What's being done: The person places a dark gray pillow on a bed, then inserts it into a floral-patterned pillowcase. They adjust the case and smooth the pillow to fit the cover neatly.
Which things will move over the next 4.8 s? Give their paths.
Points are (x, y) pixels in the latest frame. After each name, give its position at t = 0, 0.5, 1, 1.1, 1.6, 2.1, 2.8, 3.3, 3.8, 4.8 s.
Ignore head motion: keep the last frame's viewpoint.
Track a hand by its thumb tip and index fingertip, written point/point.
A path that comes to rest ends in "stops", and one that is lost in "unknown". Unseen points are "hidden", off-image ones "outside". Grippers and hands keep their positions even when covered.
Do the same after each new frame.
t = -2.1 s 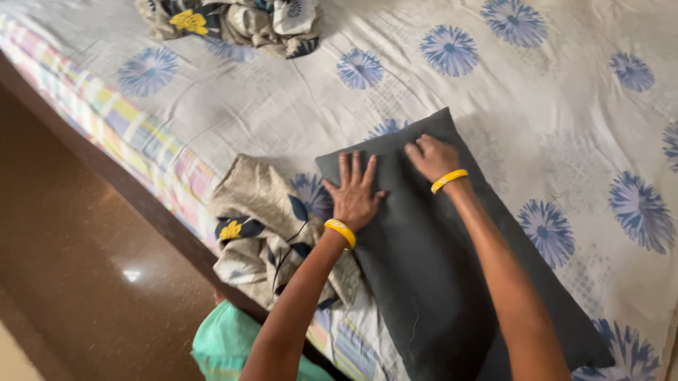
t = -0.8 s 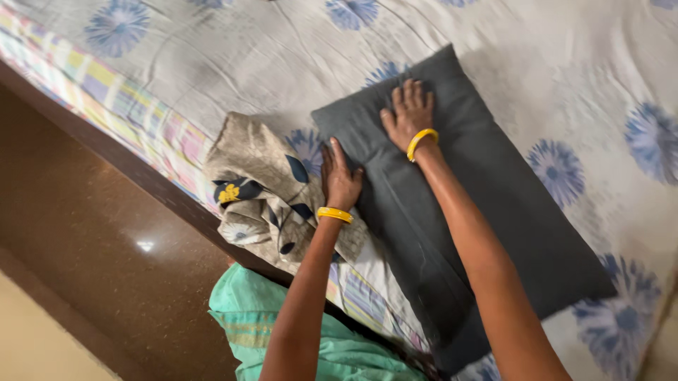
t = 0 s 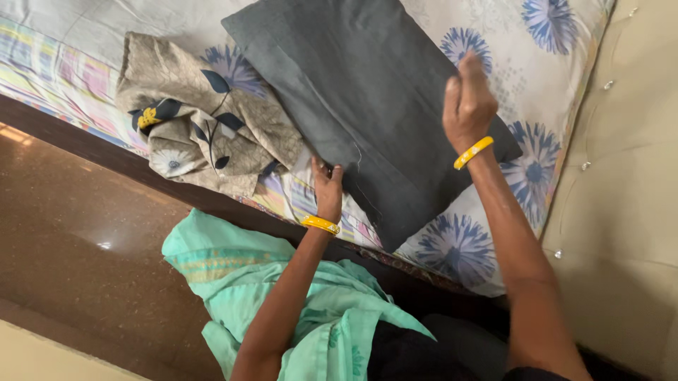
beige floral pillowcase: (201, 122) (201, 122) (215, 126) (207, 129) (260, 107) (270, 112) (286, 71) (268, 39) (189, 116) (172, 131)
left hand: (341, 168)/(317, 157) (329, 180)/(315, 163) (279, 184)/(240, 180) (280, 180)/(233, 179) (239, 162)/(230, 151) (150, 151)/(129, 145) (81, 176)/(85, 165) (175, 150)/(180, 146) (227, 182)/(221, 181) (232, 207)/(230, 199)
right hand: (446, 89)/(453, 71) (380, 115)/(383, 104) (269, 132)/(276, 129) (264, 125)/(268, 123) (277, 59)/(263, 57) outside outside unknown

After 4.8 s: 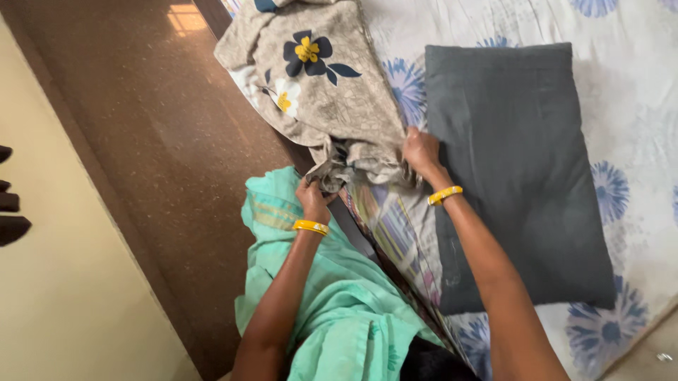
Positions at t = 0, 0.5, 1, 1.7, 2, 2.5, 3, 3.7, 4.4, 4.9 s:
dark gray pillow: (517, 175) (517, 175) (515, 180) (521, 177) (513, 176) (513, 176) (513, 176) (517, 193) (535, 187) (455, 225)
beige floral pillowcase: (318, 90) (327, 93) (325, 101) (328, 92) (317, 96) (327, 98) (325, 100) (320, 107) (327, 103) (294, 74)
left hand: (317, 179)/(319, 171) (337, 182)/(312, 160) (362, 177)/(363, 151) (356, 142)/(355, 139) (355, 137)/(353, 138) (349, 169)/(355, 162) (357, 165)/(351, 157) (347, 159)/(346, 155) (357, 107)/(358, 106) (367, 68)/(369, 67)
right hand: (409, 134)/(414, 130) (431, 123)/(459, 100) (463, 112)/(482, 102) (464, 120)/(497, 102) (405, 150)/(418, 135) (443, 131)/(444, 126) (463, 113)/(465, 105) (500, 109)/(509, 105) (579, 166)/(578, 172) (448, 205)/(442, 202)

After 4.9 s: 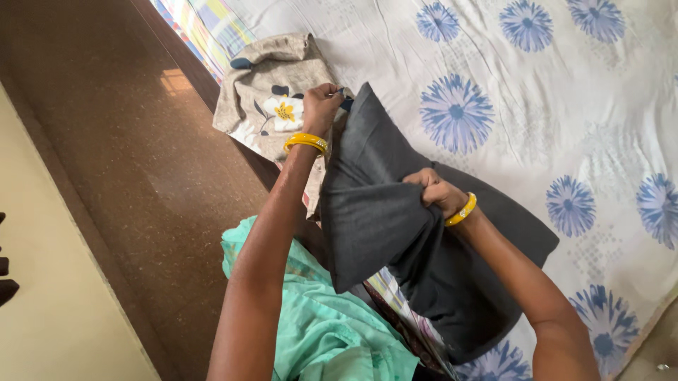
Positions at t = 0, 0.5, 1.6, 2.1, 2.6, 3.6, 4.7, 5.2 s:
dark gray pillow: (429, 228) (419, 228) (405, 209) (405, 213) (416, 225) (415, 198) (411, 203) (405, 198)
beige floral pillowcase: (278, 106) (270, 95) (272, 91) (273, 90) (293, 105) (320, 91) (305, 107) (310, 114)
left hand: (341, 95)/(343, 94) (338, 98)/(338, 95) (283, 148)/(284, 147) (305, 139)/(293, 132) (356, 156)/(349, 150) (284, 151)/(291, 155) (348, 168)/(350, 157) (346, 138)/(343, 128)
right hand: (422, 210)/(417, 208) (388, 189)/(399, 183) (340, 156)/(346, 135) (336, 141)/(341, 135) (337, 159)/(340, 147) (319, 182)/(329, 144) (307, 167)/(303, 155) (397, 162)/(394, 157)

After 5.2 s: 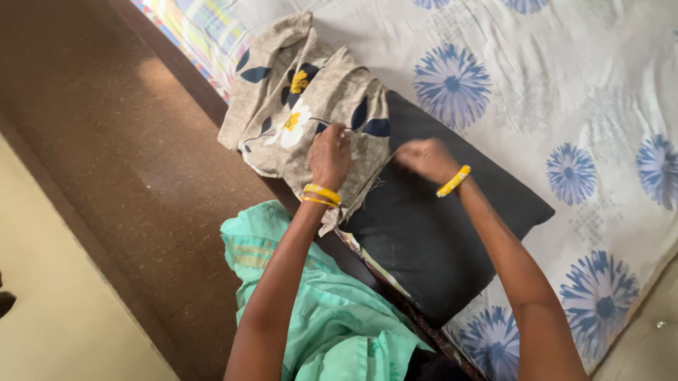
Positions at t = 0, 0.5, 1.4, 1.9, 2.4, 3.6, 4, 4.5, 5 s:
dark gray pillow: (413, 196) (414, 212) (410, 212) (412, 211) (428, 207) (426, 204) (425, 206) (448, 222) (393, 168)
beige floral pillowcase: (307, 116) (307, 126) (301, 132) (304, 135) (347, 131) (358, 105) (351, 112) (449, 94) (384, 86)
left hand: (348, 139)/(344, 129) (382, 120)/(374, 107) (398, 149)/(390, 153) (383, 133)/(387, 134) (430, 172)/(438, 176) (291, 149)/(296, 150) (313, 150)/(322, 161) (471, 216)/(465, 206) (339, 167)/(309, 136)
right hand: (402, 159)/(398, 153) (387, 133)/(396, 126) (368, 154)/(367, 146) (369, 146)/(368, 141) (391, 142)/(388, 145) (333, 184)/(331, 173) (325, 140)/(325, 137) (357, 120)/(359, 114) (385, 193)/(383, 187)

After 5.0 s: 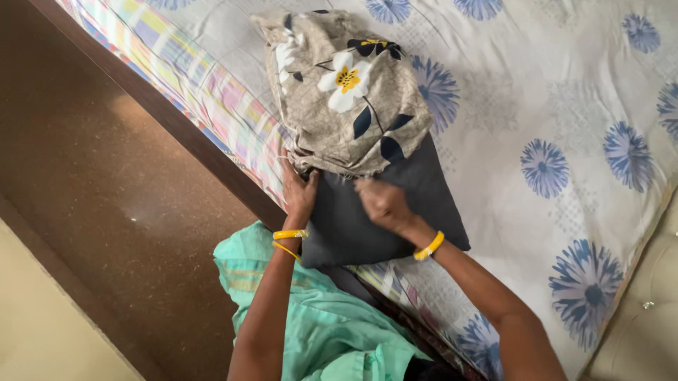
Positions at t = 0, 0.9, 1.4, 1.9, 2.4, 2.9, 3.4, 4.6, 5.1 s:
dark gray pillow: (371, 169) (370, 180) (341, 181) (264, 190) (277, 187) (320, 190) (346, 207) (349, 217) (347, 218)
beige floral pillowcase: (350, 93) (334, 97) (314, 101) (258, 100) (239, 106) (311, 94) (351, 128) (360, 126) (365, 131)
left hand: (319, 176)/(285, 150) (415, 171)/(389, 135) (328, 169)/(307, 132) (220, 183)/(204, 159) (264, 181)/(245, 167) (324, 168)/(271, 139) (358, 200)/(358, 180) (360, 150)/(352, 133) (343, 143)/(335, 127)
right hand: (367, 194)/(364, 188) (410, 123)/(395, 132) (342, 148)/(333, 147) (284, 154)/(297, 117) (277, 107)/(271, 106) (352, 117)/(340, 117) (405, 135)/(397, 130) (355, 179)/(361, 180) (408, 162)/(402, 158)

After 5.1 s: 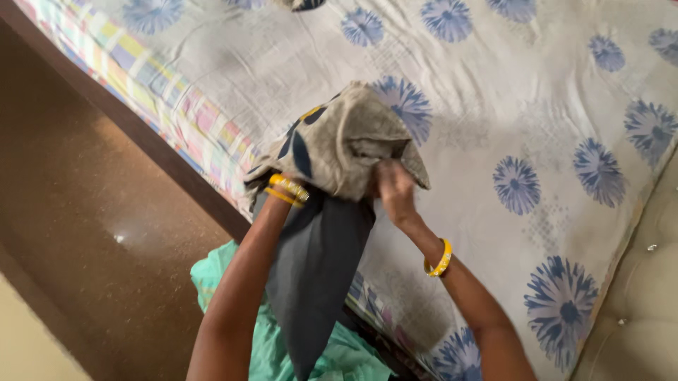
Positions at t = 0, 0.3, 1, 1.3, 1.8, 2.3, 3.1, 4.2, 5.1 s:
dark gray pillow: (320, 228) (320, 226) (325, 233) (321, 232) (322, 228) (321, 231) (324, 236) (321, 224) (335, 224)
beige floral pillowcase: (339, 143) (337, 155) (353, 153) (346, 148) (348, 147) (352, 157) (357, 160) (347, 152) (368, 158)
left hand: (319, 153)/(313, 138) (333, 156)/(328, 140) (366, 161)/(364, 148) (356, 158)/(354, 147) (357, 156)/(356, 147) (376, 161)/(376, 155) (383, 168)/(384, 164) (344, 151)/(346, 152) (381, 148)/(381, 148)
right hand: (376, 175)/(372, 171) (389, 125)/(396, 117) (364, 153)/(368, 150) (377, 142)/(407, 118) (386, 140)/(383, 137) (398, 143)/(405, 132) (330, 166)/(339, 179) (393, 174)/(397, 172) (385, 134)/(386, 137)

